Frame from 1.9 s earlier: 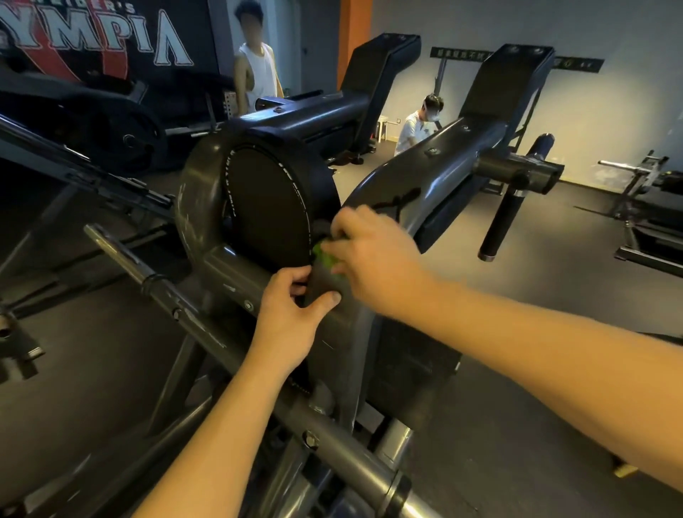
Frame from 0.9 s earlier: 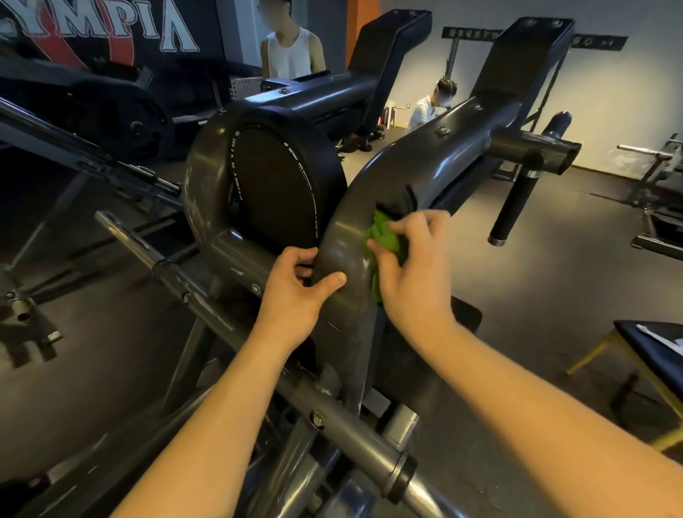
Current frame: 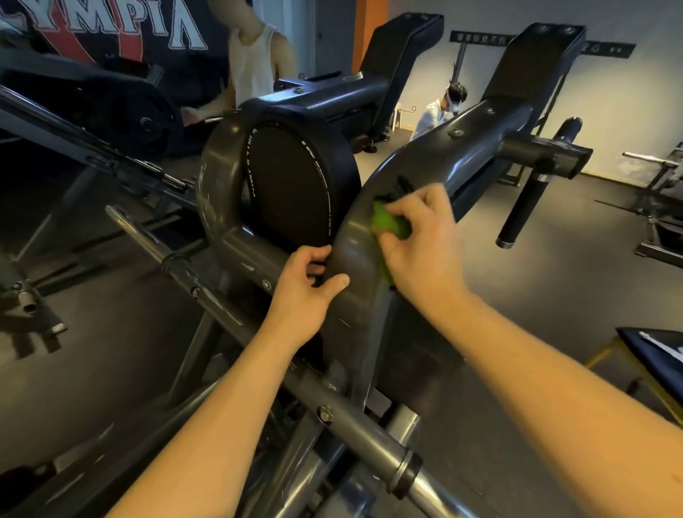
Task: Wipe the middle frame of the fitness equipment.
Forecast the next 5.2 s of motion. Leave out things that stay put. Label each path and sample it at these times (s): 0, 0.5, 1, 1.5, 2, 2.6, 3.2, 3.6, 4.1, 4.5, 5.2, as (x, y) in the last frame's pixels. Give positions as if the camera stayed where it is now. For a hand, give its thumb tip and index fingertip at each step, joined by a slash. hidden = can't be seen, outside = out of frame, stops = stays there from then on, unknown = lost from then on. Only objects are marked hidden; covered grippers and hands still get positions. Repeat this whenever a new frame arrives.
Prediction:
green and grey cleaning cloth: (390, 220) (362, 308) (364, 303) (331, 348) (351, 287) (343, 295) (355, 322) (354, 367) (364, 367) (353, 361) (330, 346)
left hand: (344, 276)/(332, 248) (341, 279)/(330, 248) (334, 283)/(327, 272) (331, 341)/(322, 320) (354, 294)/(346, 285) (346, 299)/(338, 289) (363, 333)/(356, 316) (366, 375)/(354, 358) (365, 377)/(359, 359) (356, 369)/(344, 366) (328, 347)/(327, 337)
right hand: (379, 229)/(386, 214) (362, 315)/(359, 304) (355, 315)/(360, 298) (374, 352)/(345, 326) (381, 291)/(419, 232) (379, 308)/(414, 253) (394, 331)/(388, 301) (392, 349)/(386, 304) (399, 352)/(387, 305) (394, 357)/(387, 310) (362, 323)/(374, 307)

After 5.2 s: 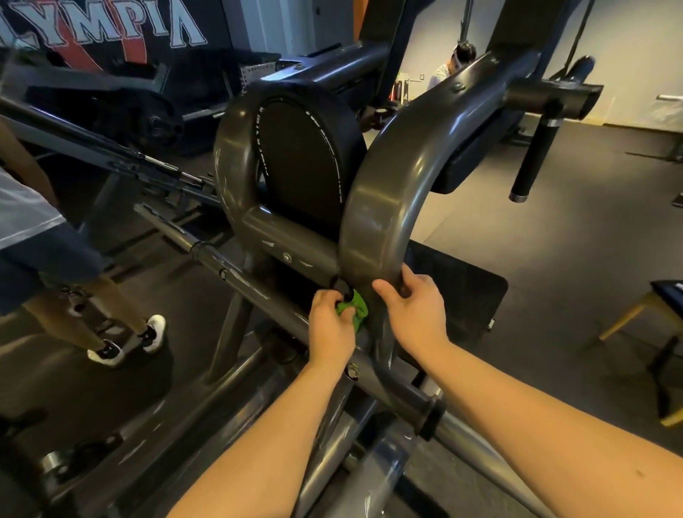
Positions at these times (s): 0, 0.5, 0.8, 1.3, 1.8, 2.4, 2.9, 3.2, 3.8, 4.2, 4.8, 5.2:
green and grey cleaning cloth: (351, 307) (355, 270) (371, 336) (368, 378) (365, 393) (354, 413) (371, 412) (398, 403) (305, 308) (306, 238) (290, 214) (302, 225)
left hand: (349, 308)/(347, 299) (351, 279)/(354, 267) (369, 337)/(370, 327) (362, 355)/(366, 349) (341, 364)/(342, 363) (347, 412)/(336, 410) (361, 398)/(351, 377) (400, 408)/(382, 390) (307, 305)/(294, 307) (305, 244)/(300, 234) (286, 224)/(286, 215) (296, 239)/(297, 226)
right hand: (378, 280)/(389, 266) (379, 280)/(386, 275) (396, 300)/(406, 266) (381, 381)/(374, 366) (395, 377)/(393, 381) (382, 387)/(378, 366) (378, 416)/(383, 413) (401, 398)/(387, 381) (360, 291)/(397, 264) (346, 268)/(406, 265) (356, 271)/(410, 265) (355, 273)/(408, 263)

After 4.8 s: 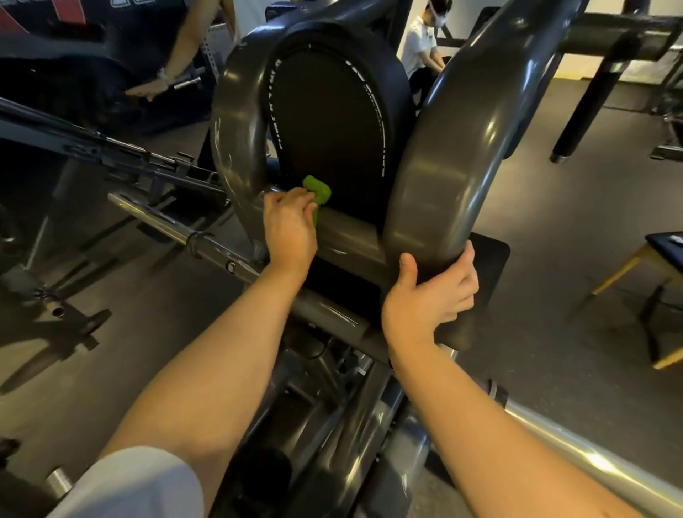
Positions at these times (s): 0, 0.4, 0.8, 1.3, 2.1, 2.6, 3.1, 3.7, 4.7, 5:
green and grey cleaning cloth: (314, 194) (332, 207) (265, 219) (261, 220) (273, 231) (296, 239) (357, 272) (350, 267) (421, 306) (431, 323)
left hand: (310, 207)/(309, 195) (326, 224)/(325, 208) (273, 228)/(265, 222) (254, 235)/(261, 225) (272, 233)/(272, 229) (291, 242)/(292, 231) (357, 273)/(356, 272) (346, 262)/(345, 260) (420, 311)/(415, 308) (424, 317)/(422, 310)
right hand: (407, 256)/(471, 246) (406, 259)/(467, 243) (405, 258)/(467, 243) (402, 260)/(466, 244) (403, 259)/(467, 244) (402, 258)/(468, 244) (403, 258)/(468, 242) (403, 258)/(465, 244) (444, 276)/(463, 236) (471, 309)/(464, 288)

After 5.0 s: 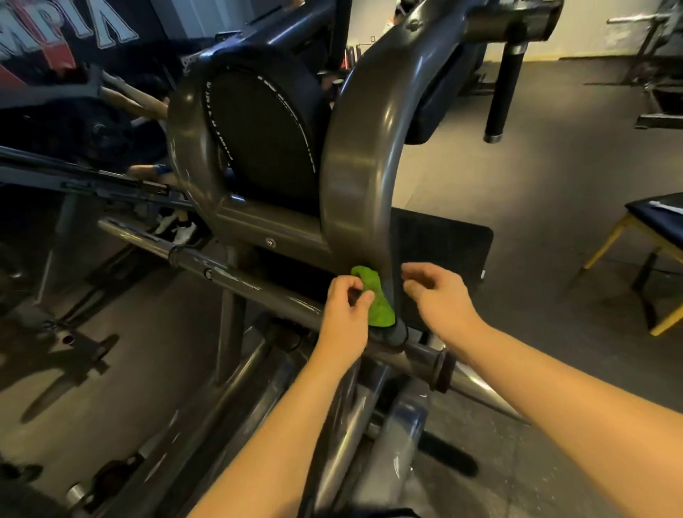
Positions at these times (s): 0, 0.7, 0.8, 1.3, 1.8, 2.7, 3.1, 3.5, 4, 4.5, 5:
green and grey cleaning cloth: (375, 299) (398, 206) (396, 226) (398, 296) (397, 269) (397, 305) (405, 320) (419, 382) (445, 403) (479, 402) (490, 402)
left hand: (368, 295)/(365, 289) (363, 226)/(329, 200) (370, 231)/(334, 199) (368, 233)/(334, 201) (364, 269)/(327, 235) (361, 293)/(353, 291) (366, 325)/(367, 319) (402, 375)/(406, 369) (416, 363)/(416, 378) (460, 387)/(445, 364) (466, 362)/(464, 370)
right hand: (407, 282)/(401, 264) (399, 204)/(403, 174) (396, 226)/(403, 195) (396, 297)/(396, 281) (398, 275)/(401, 263) (397, 308)/(397, 299) (421, 312)/(408, 304) (432, 382)/(421, 364) (469, 435)/(458, 402) (500, 391)/(507, 423) (509, 388)/(513, 424)

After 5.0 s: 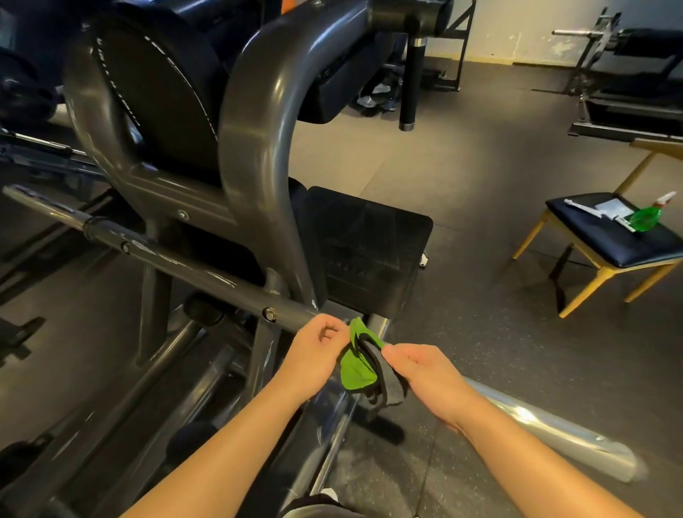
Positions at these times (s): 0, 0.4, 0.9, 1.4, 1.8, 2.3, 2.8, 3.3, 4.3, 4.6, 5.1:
green and grey cleaning cloth: (366, 360) (375, 356) (380, 358) (386, 366) (377, 358) (376, 343) (368, 338) (384, 338) (386, 308) (401, 335) (439, 368)
left hand: (352, 326)/(351, 334) (349, 320)/(350, 346) (339, 350)/(344, 323) (356, 347)/(356, 343) (350, 333)/(361, 333) (322, 319)/(341, 305) (320, 307)/(342, 298) (317, 316)/(330, 302) (349, 270)/(342, 279) (409, 309)/(393, 312) (416, 346)/(422, 339)
right hand: (381, 347)/(380, 377) (400, 334)/(387, 363) (414, 338)/(402, 343) (418, 352)/(410, 357) (400, 373)/(396, 361) (427, 337)/(409, 345) (422, 301)/(407, 304) (445, 327)/(426, 312) (426, 309)/(435, 314) (417, 303)/(411, 315) (445, 349)/(447, 338)

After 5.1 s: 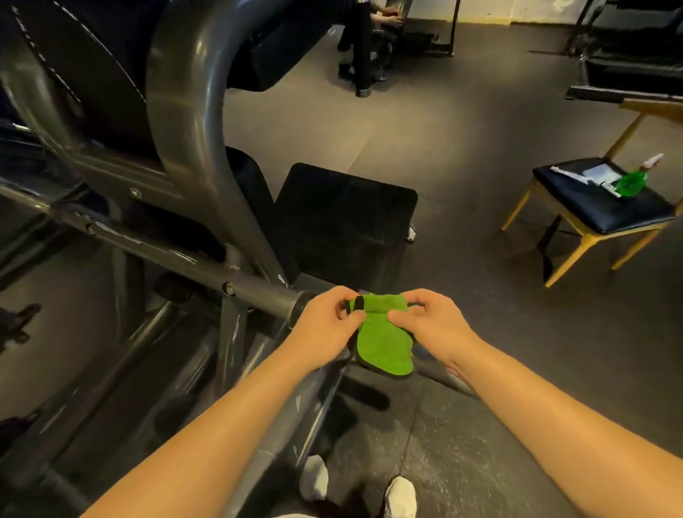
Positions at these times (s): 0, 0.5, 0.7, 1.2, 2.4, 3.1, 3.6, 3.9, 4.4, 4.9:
green and grey cleaning cloth: (382, 333) (350, 321) (341, 327) (382, 342) (374, 335) (456, 366) (558, 416) (558, 425) (480, 409) (469, 385)
left hand: (361, 314)/(366, 306) (295, 317)/(301, 290) (294, 316)/(301, 290) (294, 314)/(299, 290) (337, 320)/(338, 313) (383, 332)/(383, 336) (382, 332)/(382, 335) (381, 333)/(379, 340) (382, 333)/(381, 337) (383, 333)/(382, 335)
right hand: (389, 315)/(392, 305) (357, 315)/(374, 278) (342, 330)/(343, 303) (389, 336)/(390, 323) (388, 379)/(374, 333) (464, 400)/(455, 354) (560, 422)/(582, 412) (561, 426)/(572, 420) (481, 402)/(484, 414) (471, 381)/(481, 379)

